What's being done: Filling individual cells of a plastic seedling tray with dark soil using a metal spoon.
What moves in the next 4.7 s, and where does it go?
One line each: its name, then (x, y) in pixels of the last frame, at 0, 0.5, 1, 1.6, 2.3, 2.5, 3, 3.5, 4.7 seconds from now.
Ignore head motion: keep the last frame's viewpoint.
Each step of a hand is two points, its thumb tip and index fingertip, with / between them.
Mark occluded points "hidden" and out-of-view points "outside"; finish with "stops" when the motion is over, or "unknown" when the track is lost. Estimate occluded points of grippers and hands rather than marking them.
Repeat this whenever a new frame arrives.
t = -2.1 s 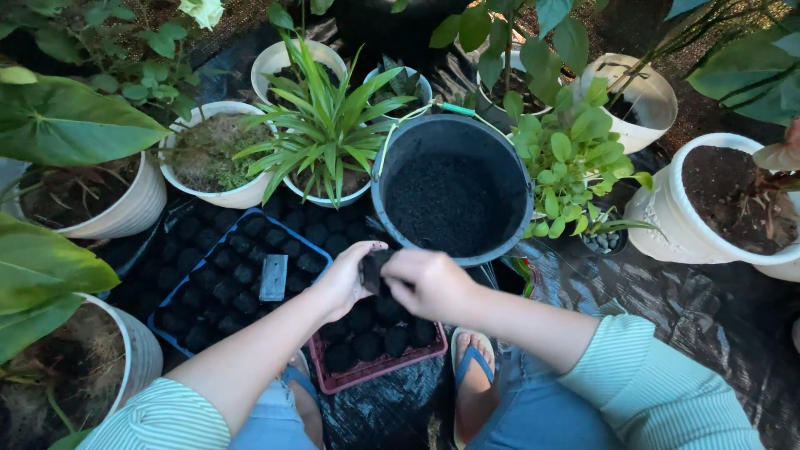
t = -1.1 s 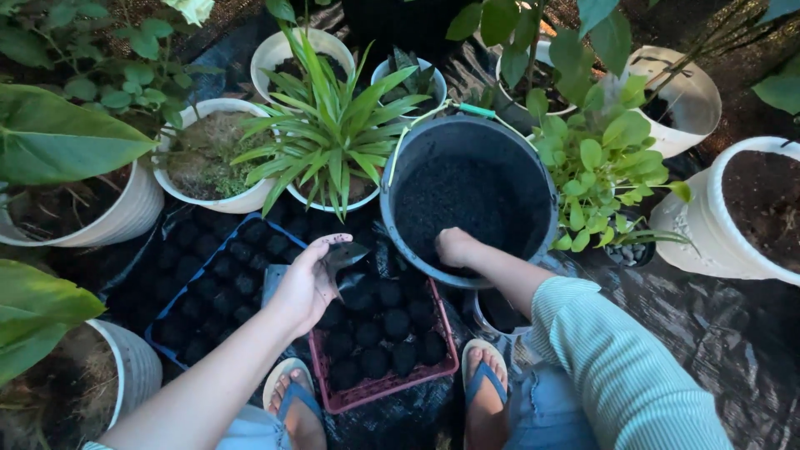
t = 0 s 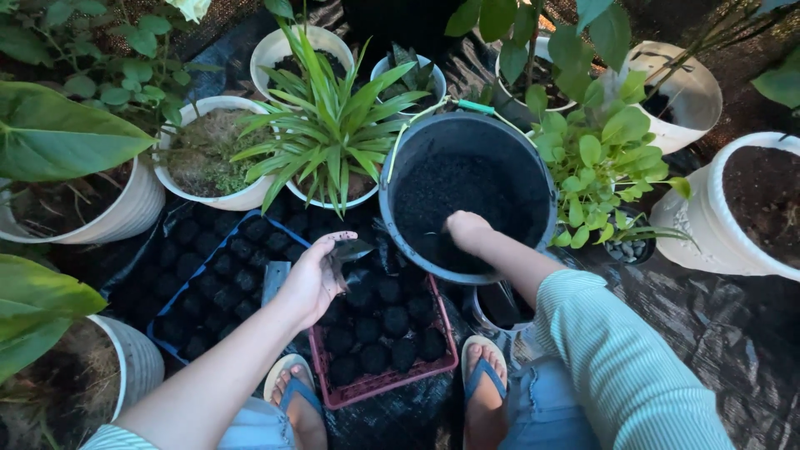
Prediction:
small black plastic seedling bag: (346, 257) (375, 247) (387, 238) (386, 225) (412, 229) (414, 230) (388, 247) (377, 260) (349, 244)
metal spoon: (435, 233) hidden hidden (475, 225) (443, 213) (437, 217) (410, 247) (406, 270) (467, 209)
left hand: (333, 244)/(353, 232) (352, 221)/(370, 214) (365, 213)/(379, 205) (367, 203)/(373, 200) (403, 210)/(411, 211) (401, 207)/(415, 209) (374, 219)/(401, 219) (364, 236)/(391, 233) (333, 224)/(349, 219)
right hand: (460, 230)/(453, 237) (479, 240)/(468, 240) (477, 250)/(470, 249) (489, 223)/(488, 223) (466, 225)/(465, 220) (468, 229)/(460, 224) (446, 255)/(432, 257) (444, 270)/(443, 278) (499, 221)/(489, 219)

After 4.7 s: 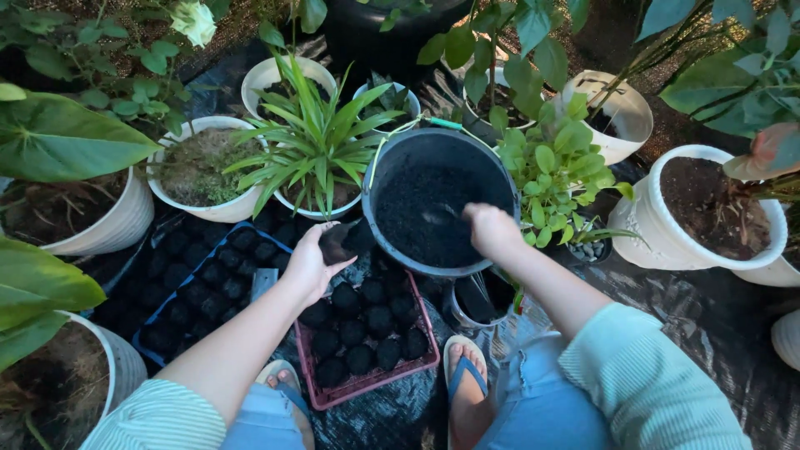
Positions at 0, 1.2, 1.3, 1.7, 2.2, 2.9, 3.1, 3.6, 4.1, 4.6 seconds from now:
small black plastic seedling bag: (342, 243) (360, 247) (360, 243) (370, 237) (377, 229) (404, 228) (402, 223) (393, 213) (392, 227) (383, 226)
metal spoon: (448, 214) (433, 251) (434, 250) (441, 247) (450, 243) (437, 220) (428, 209) (416, 197) (409, 218) (405, 213)
left hand: (328, 224)/(342, 220) (335, 223)/(350, 223) (339, 222)/(351, 222) (351, 217)/(363, 215) (357, 209)/(370, 206) (380, 203)/(386, 207) (378, 202)/(394, 206) (368, 197)/(388, 198) (379, 205)/(398, 202) (363, 206)/(382, 201)
right hand: (476, 223)/(468, 222) (455, 253)/(441, 253) (458, 254)/(444, 252) (461, 252)/(447, 248) (466, 238)/(460, 240) (451, 217)/(451, 218) (452, 213)/(448, 212) (453, 197)/(441, 200) (435, 217)/(436, 224) (441, 216)/(432, 215)

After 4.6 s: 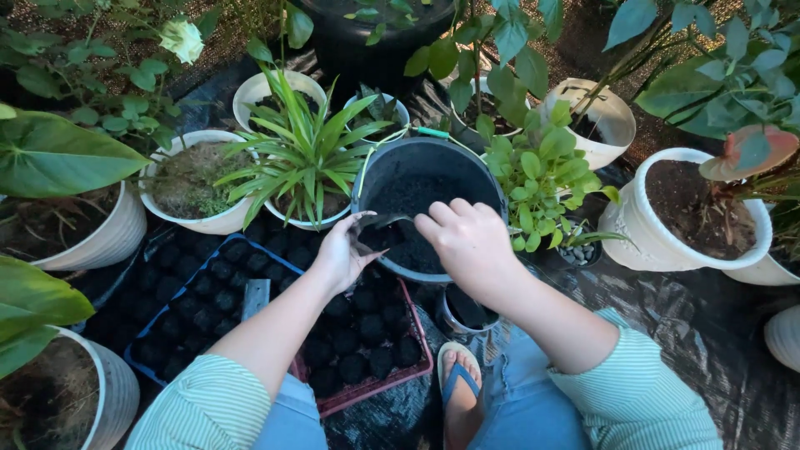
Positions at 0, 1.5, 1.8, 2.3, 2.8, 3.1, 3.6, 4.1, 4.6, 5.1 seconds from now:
small black plastic seedling bag: (376, 234) (325, 245) (322, 246) (330, 247) (346, 243) (348, 239) (371, 234) (397, 239) (386, 218) (366, 210)
metal spoon: (395, 219) (421, 218) (442, 232) (430, 258) (434, 263) (435, 261) (444, 240) (433, 227) (404, 200) (425, 180)
left hand: (356, 215)/(375, 210) (306, 225)/(321, 224) (303, 228)/(320, 223) (310, 229)/(327, 223) (323, 224)/(341, 220) (329, 223)/(343, 218) (348, 218)/(359, 214) (375, 220)/(392, 221) (361, 200)/(379, 204) (338, 196)/(357, 202)
right hand: (430, 221)/(421, 220) (448, 227)/(438, 227) (464, 248)/(451, 239) (447, 263)/(439, 262) (450, 262)/(439, 259) (452, 259)/(440, 257) (458, 234)/(454, 236) (450, 225)/(446, 224) (441, 204)/(425, 208) (456, 197)/(448, 188)

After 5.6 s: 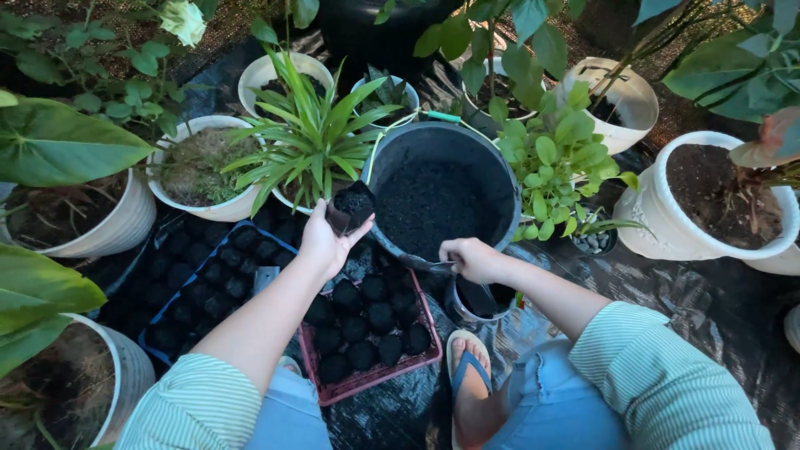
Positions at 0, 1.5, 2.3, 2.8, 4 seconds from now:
small black plastic seedling bag: (350, 209) (381, 233) (380, 239) (375, 233) (326, 239)
metal spoon: (431, 262) (396, 227) (397, 222) (392, 227) (418, 233)
left hand: (319, 196)/(342, 197) (360, 213)/(380, 212) (364, 217)/(387, 214) (356, 216)/(379, 208) (308, 220)/(327, 213)
right hand: (455, 270)/(447, 264) (443, 223)/(427, 230) (429, 234)/(418, 226) (425, 231)/(420, 233) (444, 240)/(430, 241)

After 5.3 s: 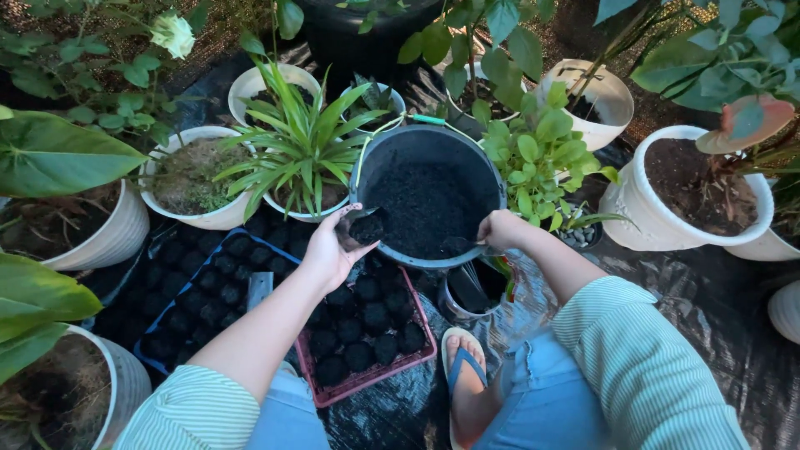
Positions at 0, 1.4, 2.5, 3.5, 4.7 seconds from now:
small black plastic seedling bag: (361, 229) (396, 214) (378, 206) (370, 212) (364, 215)
metal spoon: (465, 244) (416, 191) (396, 193) (389, 207) (402, 176)
left hand: (345, 210)/(357, 206) (370, 202)/(390, 201) (354, 186)/(374, 193) (352, 193)/(371, 192) (341, 198)/(361, 193)
right hand: (487, 243)/(480, 244) (444, 198)/(442, 199) (436, 193)/(426, 202) (427, 207)/(416, 213) (432, 189)/(433, 193)

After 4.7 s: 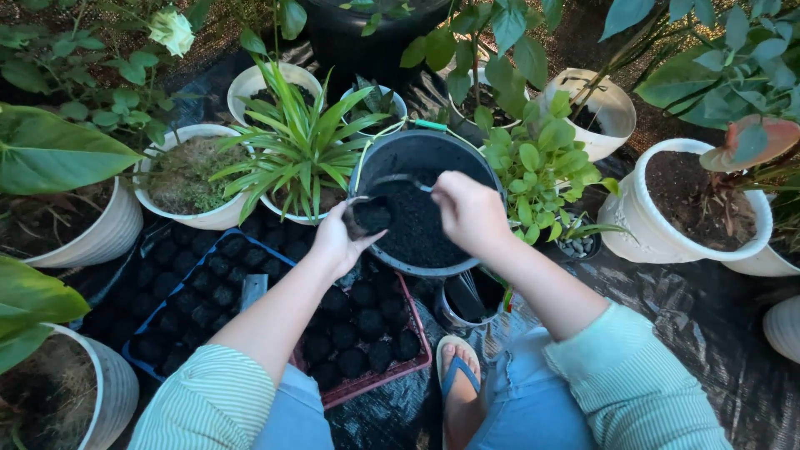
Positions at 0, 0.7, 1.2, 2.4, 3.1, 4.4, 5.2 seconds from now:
small black plastic seedling bag: (368, 217) (360, 237) (359, 231) (365, 230) (365, 229) (378, 224) (381, 217)
metal spoon: (408, 180) (425, 233) (432, 257) (419, 248) (410, 247) (435, 208) (399, 196)
left hand: (344, 200)/(365, 195) (340, 215)/(356, 211) (337, 212)/(357, 205) (342, 212)/(361, 204) (343, 210)/(364, 202) (350, 209)/(360, 208) (355, 199)/(373, 208)
right hand: (437, 194)/(438, 198) (456, 250)/(453, 253) (440, 252)/(436, 252) (442, 250)/(431, 246) (425, 247)/(427, 252) (460, 217)/(455, 210) (436, 211)/(424, 205)

